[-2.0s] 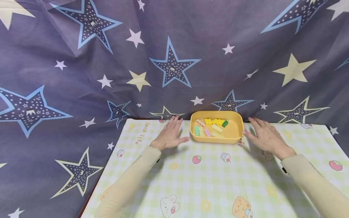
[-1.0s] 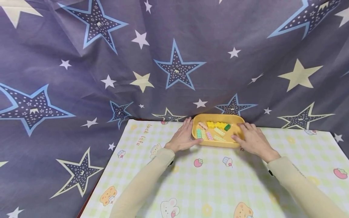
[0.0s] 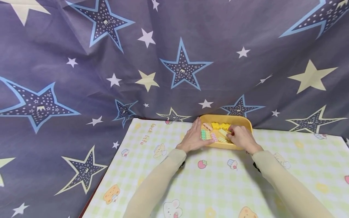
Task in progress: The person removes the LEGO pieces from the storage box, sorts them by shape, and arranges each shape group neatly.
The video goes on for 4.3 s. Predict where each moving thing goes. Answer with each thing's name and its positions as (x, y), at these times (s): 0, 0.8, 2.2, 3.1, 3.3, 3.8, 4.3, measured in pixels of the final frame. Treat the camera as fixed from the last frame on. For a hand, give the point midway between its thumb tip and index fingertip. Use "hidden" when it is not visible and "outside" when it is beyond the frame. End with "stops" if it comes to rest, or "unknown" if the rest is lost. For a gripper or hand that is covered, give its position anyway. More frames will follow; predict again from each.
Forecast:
pale yellow long brick: (224, 133) (223, 133) (219, 139) (207, 157) (205, 157) stops
right hand: (222, 133) (221, 138) (217, 147) (206, 164) (202, 164) (214, 147) (225, 140)

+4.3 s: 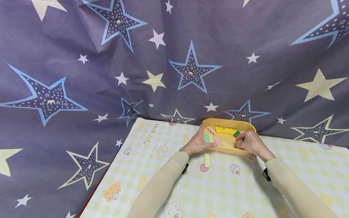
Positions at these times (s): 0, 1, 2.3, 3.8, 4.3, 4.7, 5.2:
pale yellow long brick: (227, 144) (227, 141) (228, 142) (216, 160) stops
right hand: (229, 144) (227, 145) (225, 149) (214, 168) (212, 169) (212, 163) (219, 144)

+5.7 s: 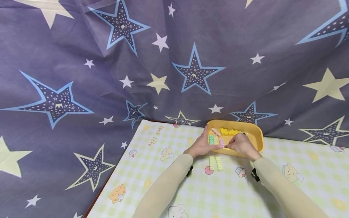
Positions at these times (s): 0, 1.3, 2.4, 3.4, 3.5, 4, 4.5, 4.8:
pink long brick: (222, 143) (223, 141) (227, 138) (228, 142) (228, 144) (229, 154) (231, 162) (231, 164)
right hand: (222, 147) (223, 146) (225, 143) (227, 149) (227, 150) (228, 161) (229, 168) (230, 170)

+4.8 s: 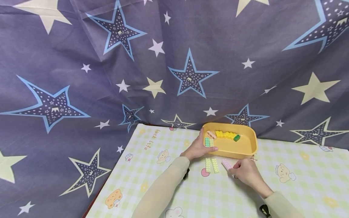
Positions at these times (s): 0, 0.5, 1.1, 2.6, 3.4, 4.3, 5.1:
pale yellow long brick: (212, 142) (212, 142) (212, 142) (212, 142) (213, 141) (223, 140) (232, 150)
right hand: (226, 171) (224, 173) (222, 173) (211, 147) (214, 146) (221, 144) (231, 155)

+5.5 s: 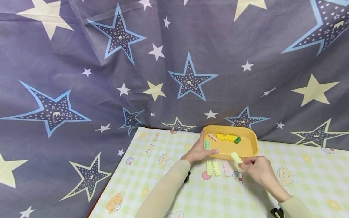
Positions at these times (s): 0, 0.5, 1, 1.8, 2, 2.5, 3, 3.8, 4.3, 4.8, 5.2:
pale yellow long brick: (237, 159) (238, 166) (238, 168) stops
right hand: (235, 164) (236, 173) (235, 175) (236, 178) (236, 178) (236, 161) (224, 144) (213, 138) (208, 141) (210, 143) (212, 142)

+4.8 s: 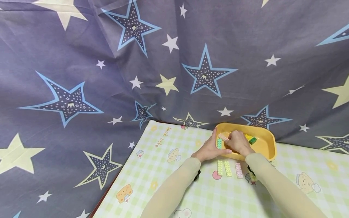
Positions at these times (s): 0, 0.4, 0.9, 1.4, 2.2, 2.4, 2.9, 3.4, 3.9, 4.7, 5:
peach long brick: (223, 137) (227, 135) (232, 138) (242, 143) (261, 160) (263, 164) (267, 169) (265, 173) (264, 173) (269, 164) hidden
right hand: (222, 142) (224, 141) (229, 142) (239, 150) (257, 165) (259, 169) (262, 176) (261, 180) (259, 180) (224, 147) (219, 148)

